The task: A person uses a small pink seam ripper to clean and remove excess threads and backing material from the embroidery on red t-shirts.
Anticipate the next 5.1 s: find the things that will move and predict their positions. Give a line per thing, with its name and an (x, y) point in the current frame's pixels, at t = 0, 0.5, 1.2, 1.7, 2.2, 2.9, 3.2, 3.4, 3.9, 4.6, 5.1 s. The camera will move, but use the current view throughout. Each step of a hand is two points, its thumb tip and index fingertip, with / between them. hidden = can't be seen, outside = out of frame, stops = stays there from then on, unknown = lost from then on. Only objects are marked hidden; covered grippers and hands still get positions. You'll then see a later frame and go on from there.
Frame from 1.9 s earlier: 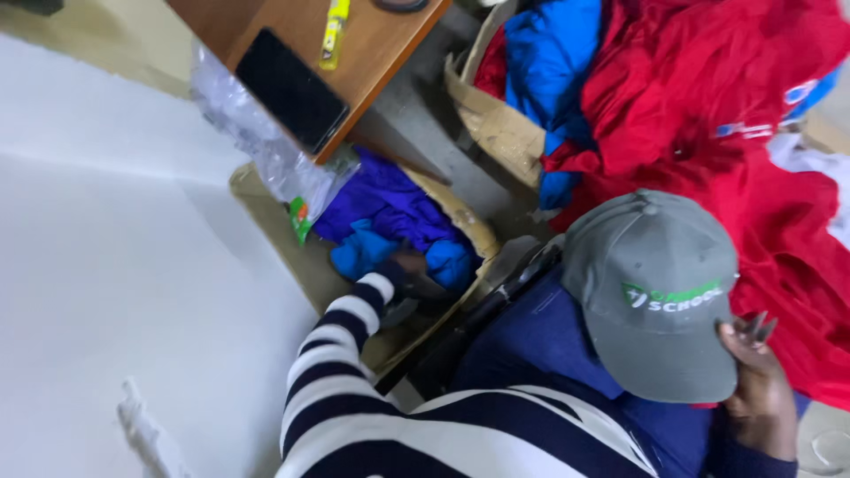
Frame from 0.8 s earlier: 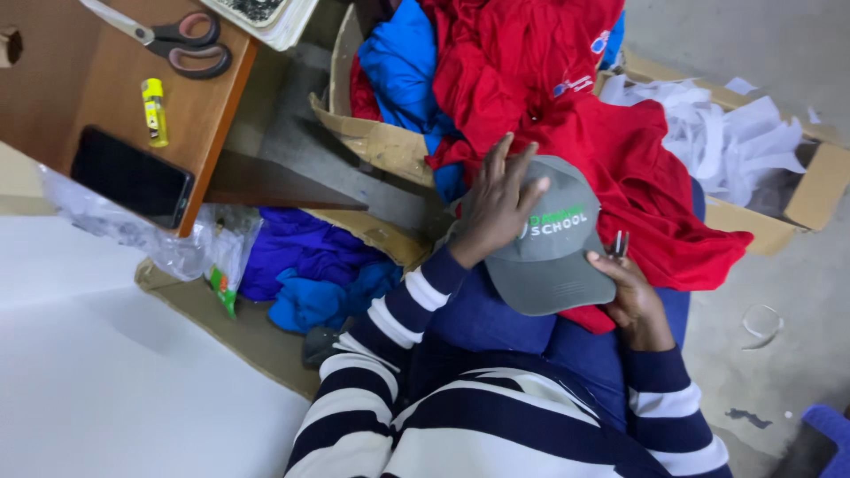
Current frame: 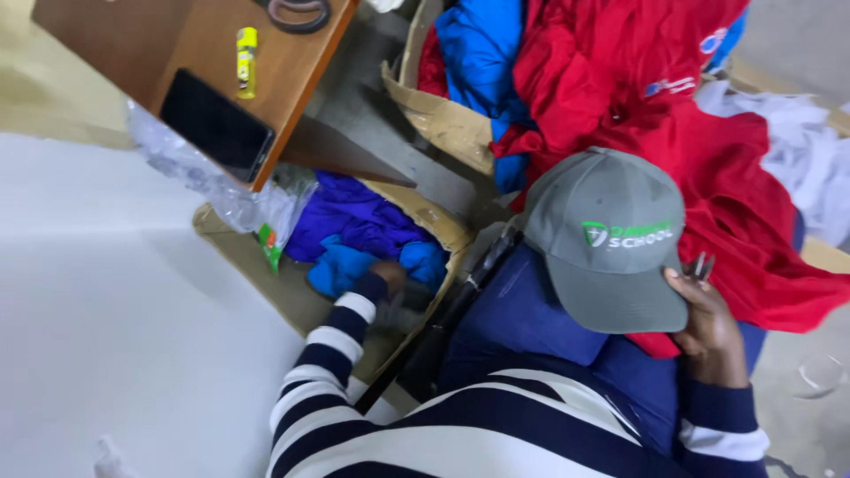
grey cap with school logo: (396, 308) (526, 288) (643, 262) (623, 242) (623, 155) outside outside outside stops
small pink thread snips: (700, 270) (701, 270) (698, 273) (705, 277) (697, 275) (693, 270) (689, 267) (690, 267) (688, 311) (695, 220) (637, 263)
red embroidered t-shirt: (724, 206) (724, 206) (724, 206) (724, 206) (724, 206) (724, 206) (724, 206) (724, 206) (724, 206) (662, 228) (672, 258)
left hand: (403, 298)/(401, 296) (542, 293)/(587, 268) (666, 252)/(656, 193) (592, 279)/(564, 219) (550, 259)/(561, 223) outside (214, 20)/(281, 25) (255, 80)/(298, 66) (664, 338)/(684, 317) (713, 280)/(696, 213) (648, 276)/(637, 293)
right hand: (671, 282)/(659, 287) (648, 289)/(654, 265) (682, 273)/(657, 276) (670, 277)/(665, 290) (685, 281)/(665, 249) (669, 276)/(649, 269) (664, 274)/(644, 267) (667, 274)/(645, 266) (678, 306)/(674, 281) (563, 364)/(556, 347) (777, 283)/(774, 267)

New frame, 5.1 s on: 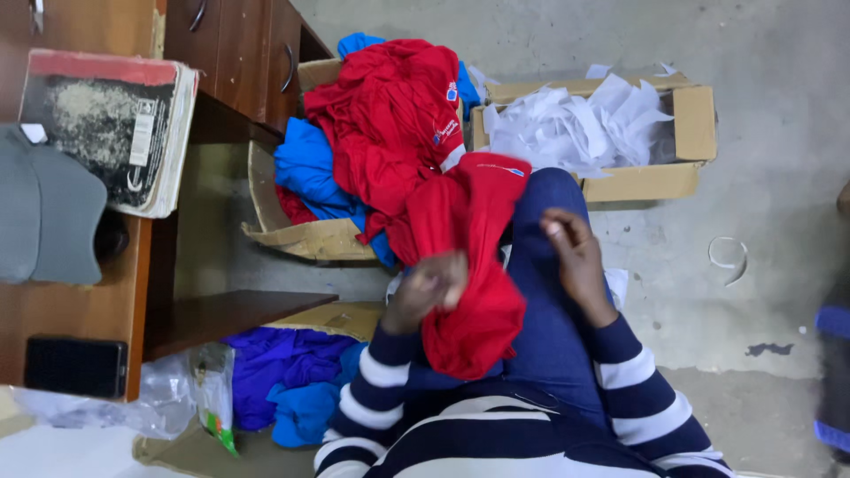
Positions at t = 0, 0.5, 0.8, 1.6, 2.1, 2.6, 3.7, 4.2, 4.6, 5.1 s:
small pink thread snips: (436, 279) (329, 319) (313, 291) (448, 259) (511, 279) (511, 274) (503, 271) (498, 283) (484, 287) (482, 289)
red embroidered t-shirt: (465, 259) (440, 265) (427, 265) (449, 265) (448, 258) stops
left hand: (444, 284)/(455, 298) (357, 343)/(357, 335) (341, 316)/(337, 313) (451, 268)/(452, 251) (520, 301)/(512, 273) (522, 294)/(510, 269) (511, 286)/(504, 267) (500, 301)/(507, 280) (494, 306)/(500, 285) (489, 307)/(499, 287)
right hand: (554, 231)/(551, 219) (516, 212)/(514, 199) (471, 203)/(489, 203) (514, 294)/(516, 276) (531, 276)/(530, 281) (536, 273)/(541, 262) (533, 274)/(533, 256) (552, 253)/(548, 244) (516, 277)/(516, 264) (516, 283)/(519, 265)

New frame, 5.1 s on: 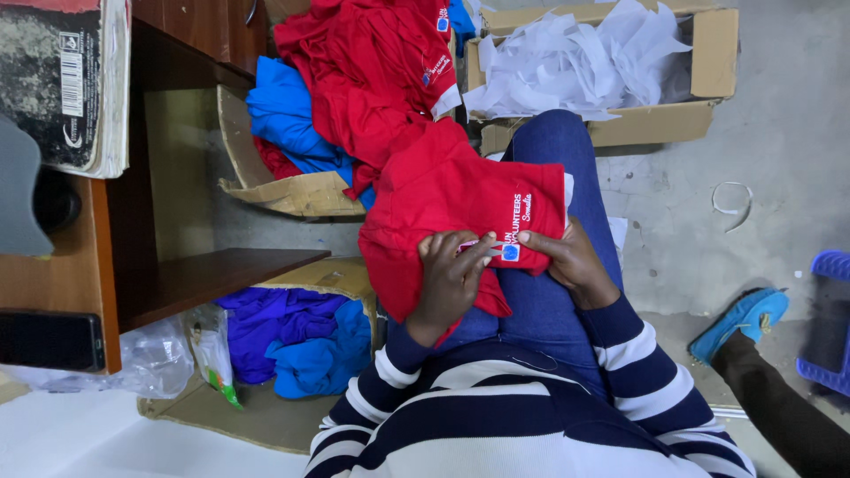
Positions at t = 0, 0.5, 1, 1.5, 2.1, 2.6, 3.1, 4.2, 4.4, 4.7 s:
small pink thread snips: (478, 247) (479, 246) (485, 244) (482, 241) (479, 244) (486, 241) (496, 253) stops
left hand: (486, 267)/(496, 244) (482, 266)/(493, 245) (496, 270)/(499, 243) (488, 260)/(494, 241) (490, 261)/(496, 244) (491, 260)/(491, 237) (504, 271)/(500, 250) stops

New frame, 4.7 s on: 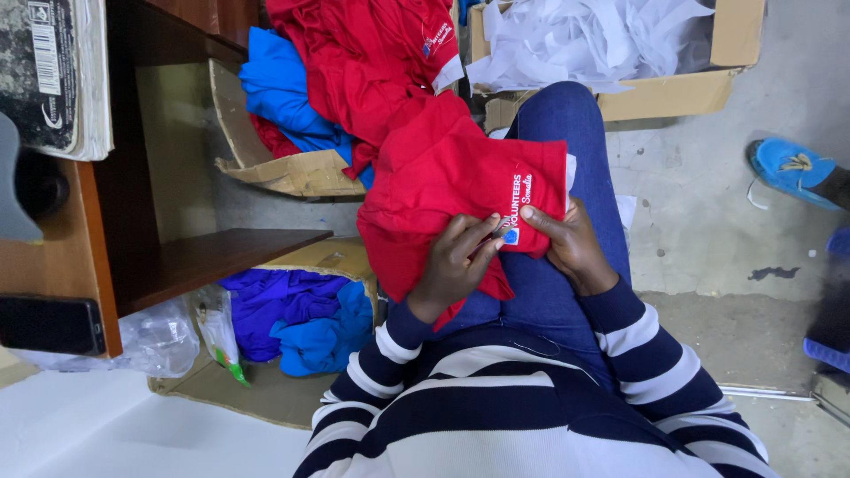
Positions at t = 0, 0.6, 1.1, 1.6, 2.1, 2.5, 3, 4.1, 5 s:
small pink thread snips: (497, 230) (497, 228) (500, 228) (489, 230) (492, 228) (489, 235) (488, 236) (478, 232) (480, 236)
left hand: (503, 249)/(502, 225) (502, 250)/(501, 226) (504, 249)/(503, 228) (498, 246)/(495, 223) (498, 246)/(502, 230) (497, 255)/(498, 235) (485, 255)/(491, 240) stops
right hand: (521, 215)/(522, 201) (520, 212)/(522, 199) (519, 216)/(520, 205) (521, 212)/(521, 197) (519, 219)/(519, 203) (529, 206)/(527, 198) (538, 193)/(531, 193) (534, 195)/(527, 192) (530, 195)/(526, 195)

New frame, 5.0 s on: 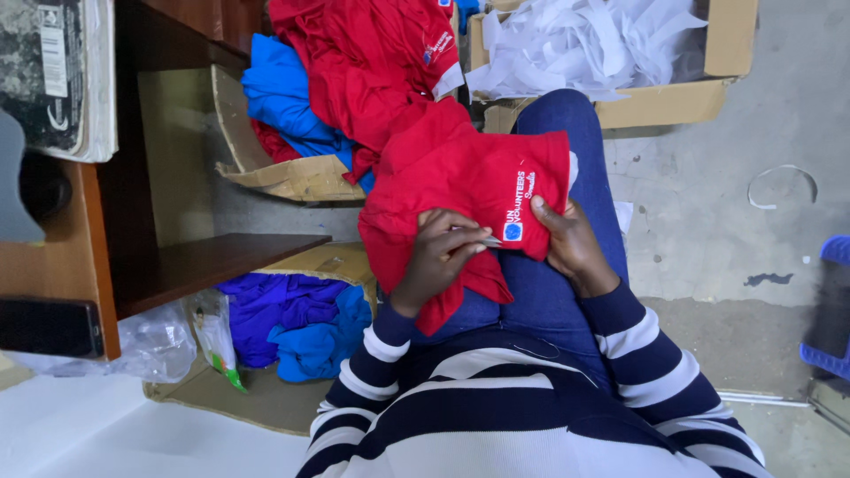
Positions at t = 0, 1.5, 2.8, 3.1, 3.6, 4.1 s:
right hand: (531, 199)/(526, 199) (520, 213)/(525, 213) (515, 217)/(521, 220) stops

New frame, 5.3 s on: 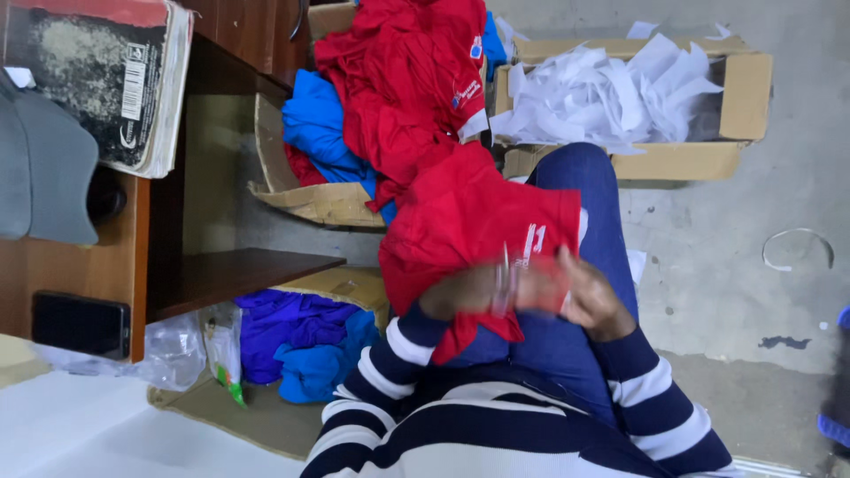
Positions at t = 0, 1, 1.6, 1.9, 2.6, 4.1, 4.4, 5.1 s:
small pink thread snips: (503, 283) (420, 94) (472, 204) (503, 269) (464, 227) (495, 244) (505, 248) (502, 248)
red embroidered t-shirt: (462, 232) (472, 229) (453, 219) (465, 226) (482, 225) (475, 214) stops
left hand: (538, 307)/(560, 288) (428, 78)/(423, 76) (500, 255)/(492, 268) (509, 276)/(519, 263) (478, 223)/(470, 191) (510, 258)/(501, 219) (517, 255)/(516, 231) (501, 251)/(511, 243)
right hand: (566, 253)/(531, 265) (520, 270)/(556, 231) (540, 290)/(519, 279) (601, 264)/(556, 265) (552, 260)/(550, 237) (561, 247)/(552, 232) (551, 250)/(544, 236) (554, 253)/(546, 242)

